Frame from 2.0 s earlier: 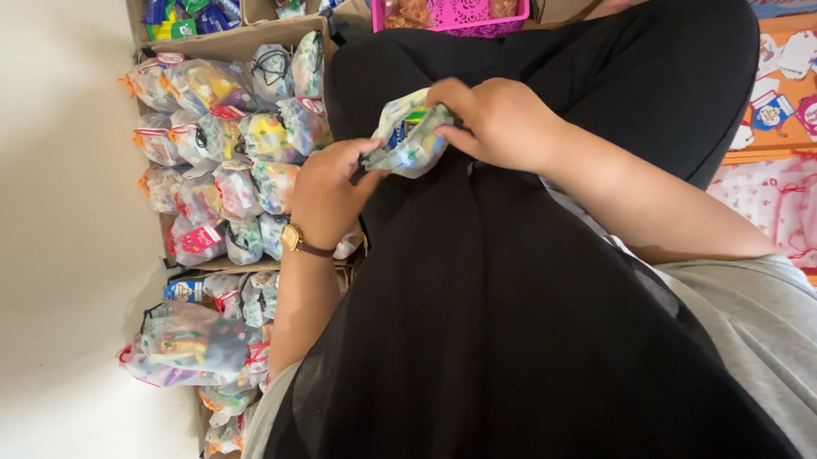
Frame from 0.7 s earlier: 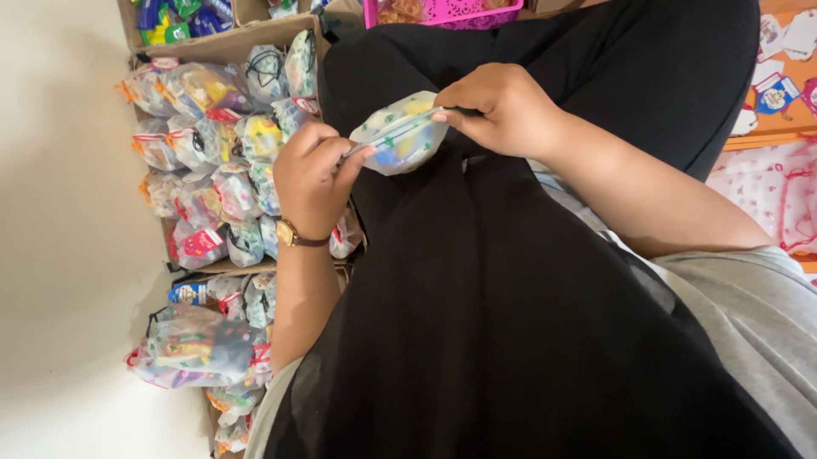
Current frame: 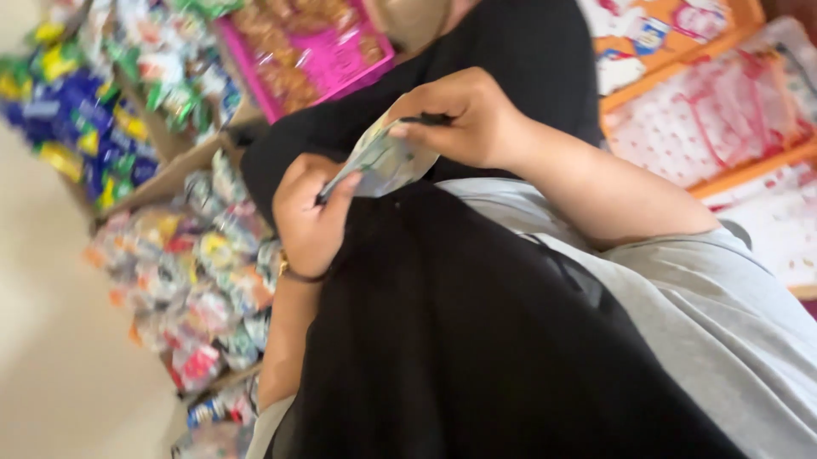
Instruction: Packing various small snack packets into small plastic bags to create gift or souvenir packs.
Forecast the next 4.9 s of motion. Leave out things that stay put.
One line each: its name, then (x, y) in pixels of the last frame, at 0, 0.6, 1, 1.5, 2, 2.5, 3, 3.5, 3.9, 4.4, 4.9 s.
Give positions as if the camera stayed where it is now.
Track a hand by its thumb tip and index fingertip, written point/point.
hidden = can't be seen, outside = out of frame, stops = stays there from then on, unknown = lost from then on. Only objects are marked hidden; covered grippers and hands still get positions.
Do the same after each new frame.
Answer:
green-patterned drawstring pouch of snacks: (388, 158) (490, 104) (486, 92) (486, 86) (486, 84) (489, 84) (489, 84) (479, 99) (472, 124) (453, 153) (440, 141)
red gift tag: hidden hidden hidden hidden (596, 53) (581, 55) (600, 29) (613, 6) outside (601, 14) (539, 88)
left hand: (352, 170)/(345, 186) (440, 94)/(444, 102) (447, 65)/(450, 78) (452, 51)/(446, 75) (449, 52)/(446, 72) (450, 56)/(451, 76) (450, 60)/(452, 75) (443, 82)/(445, 94) (427, 113)/(439, 116) (407, 146)/(426, 138) (397, 137)/(413, 128)
right hand: (391, 134)/(384, 122) (586, 1)/(570, 14) (632, 22)/(641, 36) (592, 71)/(597, 71) (616, 79)/(604, 74) (596, 49)/(606, 48) (613, 24)/(628, 19) outside outside outside (535, 37)/(532, 28)

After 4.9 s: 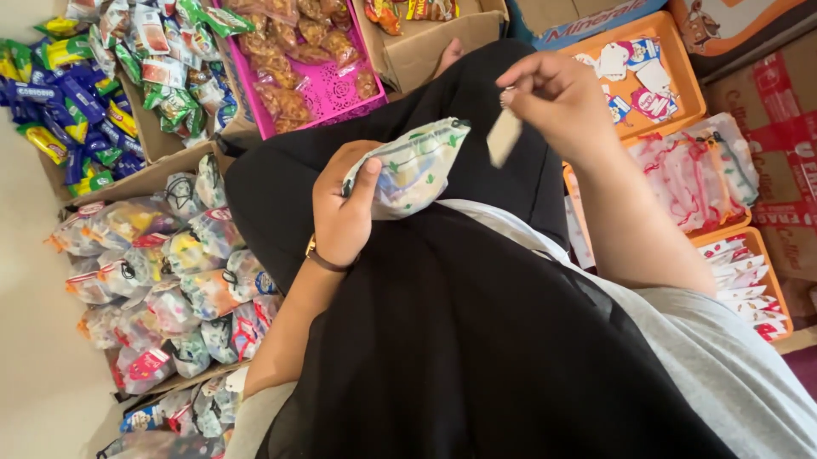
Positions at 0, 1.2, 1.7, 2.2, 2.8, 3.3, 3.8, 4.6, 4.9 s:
green-patterned drawstring pouch of snacks: (411, 168) (434, 169) (446, 161) (419, 156) (382, 210) (337, 206) (364, 201) (379, 196) (376, 196)
red gift tag: (504, 136) hidden (508, 162) (481, 139) hidden hidden hidden hidden hidden
left hand: (373, 159)/(390, 154) (403, 162)/(418, 155) (382, 184)/(383, 178) (268, 177)/(289, 199) (357, 207)/(393, 212) (382, 234)/(392, 235) (371, 209)/(362, 168) (377, 209)/(389, 213) (346, 181)/(364, 181)
right hand: (504, 94)/(501, 86) (489, 127)/(494, 125) (540, 101)/(551, 91) (557, 90)/(559, 75) (409, 203)/(371, 155) (388, 234)/(392, 235) (377, 217)/(390, 231) (389, 209)/(379, 211) (384, 224)/(370, 225)

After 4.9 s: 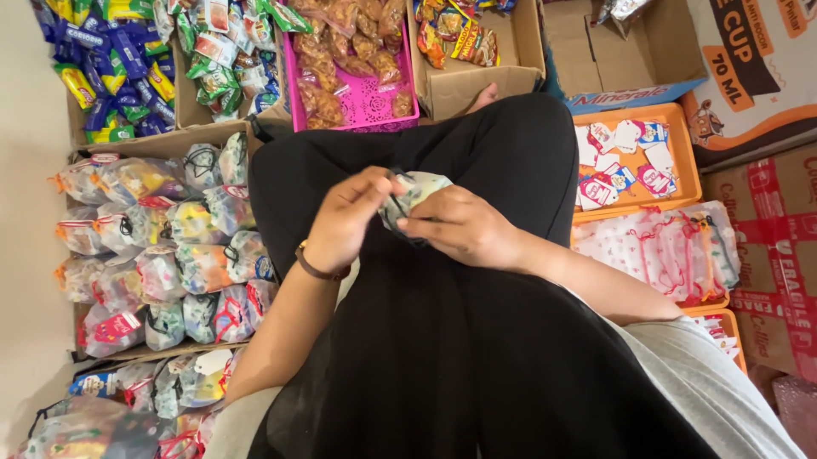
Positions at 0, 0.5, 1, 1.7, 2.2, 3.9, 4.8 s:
green-patterned drawstring pouch of snacks: (414, 201) (390, 211) (420, 180) (403, 206) (422, 196) (114, 330) (99, 341)
red gift tag: hidden hidden hidden (427, 229) (443, 209) hidden hidden
left hand: (386, 182)/(401, 187) (374, 201)/(383, 210) (442, 255)/(446, 247) (408, 222)/(430, 200) (423, 223)/(403, 152) (58, 350)/(1, 389) (252, 198)/(202, 176)
right hand: (418, 228)/(405, 225) (412, 239)/(402, 226) (429, 211)/(425, 204) (449, 164)/(441, 136) (420, 229)/(413, 180) (481, 110)/(474, 108) (541, 112)/(528, 103)

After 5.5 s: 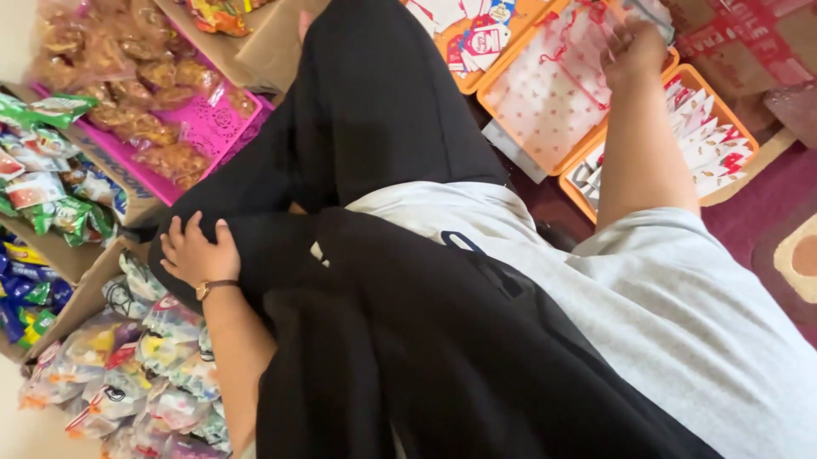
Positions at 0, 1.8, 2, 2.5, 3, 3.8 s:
pink-patterned pouch with red drawstring: hidden (442, 8) (317, 80) (244, 192) (256, 167) (246, 101)
left hand: (220, 224)/(199, 215) (276, 201)/(271, 177) (259, 219)/(263, 154) (147, 240)/(176, 238) (274, 241)/(273, 220) (243, 151)/(224, 114)
right hand: (631, 26)/(625, 19) outside (417, 10)/(402, 2) (306, 164)/(268, 171) (297, 207)/(284, 191) (283, 175)/(267, 141)

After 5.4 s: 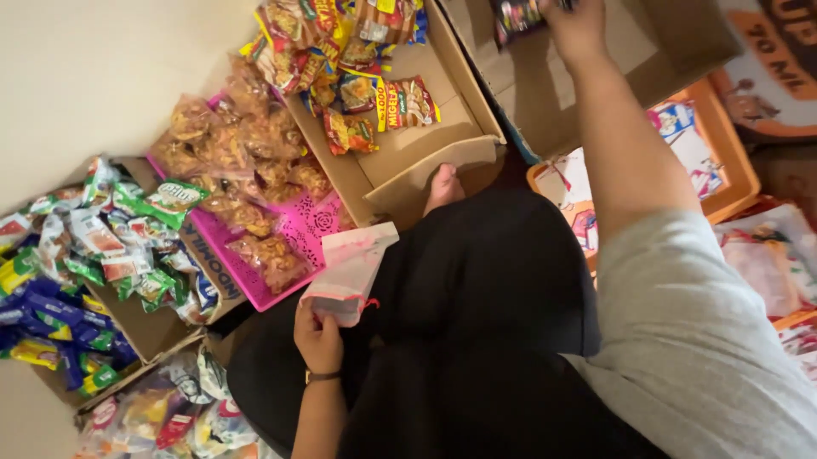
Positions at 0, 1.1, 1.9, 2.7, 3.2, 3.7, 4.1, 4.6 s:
pink-patterned pouch with red drawstring: (349, 272) outside outside outside (259, 376) (284, 309) (284, 304) (285, 312)
black snack packet: (521, 18) outside hidden outside (262, 372) (294, 327) stops
left hand: (322, 316)/(313, 295) outside outside outside/(318, 446) (273, 405)/(213, 391) (288, 352)/(253, 326) (287, 349)/(257, 320) (287, 354)/(254, 329)
right hand: (549, 10)/outside outside outside outside (427, 158)/(424, 149) (417, 79)/(435, 84) (423, 89)/(422, 87) (406, 98)/(414, 97)

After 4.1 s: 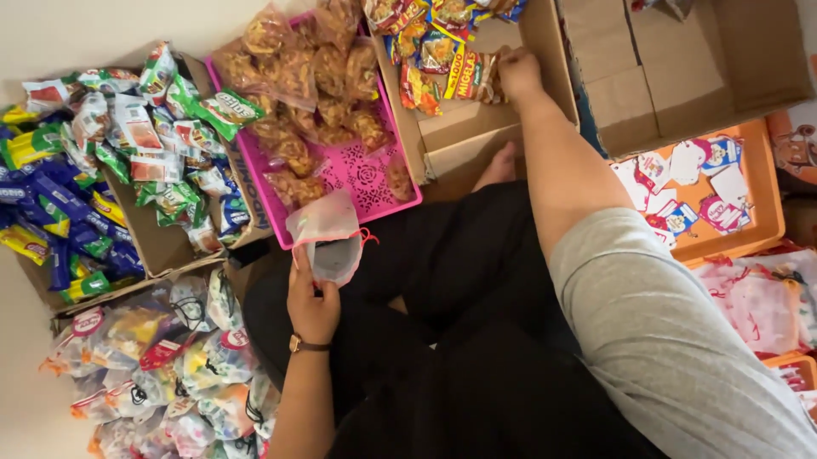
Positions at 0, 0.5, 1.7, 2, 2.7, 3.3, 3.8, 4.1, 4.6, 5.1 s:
pink-patterned pouch with red drawstring: (327, 237) (329, 244) (426, 428) outside (390, 455) outside outside outside outside outside
black snack packet: (333, 258) (335, 261) hidden hidden outside outside outside outside outside hidden
yellow and brown Migelas noodle packet: (475, 75) (475, 81) (431, 418) outside (408, 407) (408, 400) (398, 428) outside outside outside
left hand: (319, 283)/(300, 245) (319, 287)/(299, 252) (398, 432)/(416, 393) outside outside/(373, 421) outside/(359, 423) outside/(349, 443) outside/(356, 454) outside outside
right hand: (499, 66)/(499, 64) (488, 68)/(496, 68) (452, 452)/(410, 445) outside outside/(390, 442) outside/(394, 429) (420, 419)/(426, 416) outside outside outside

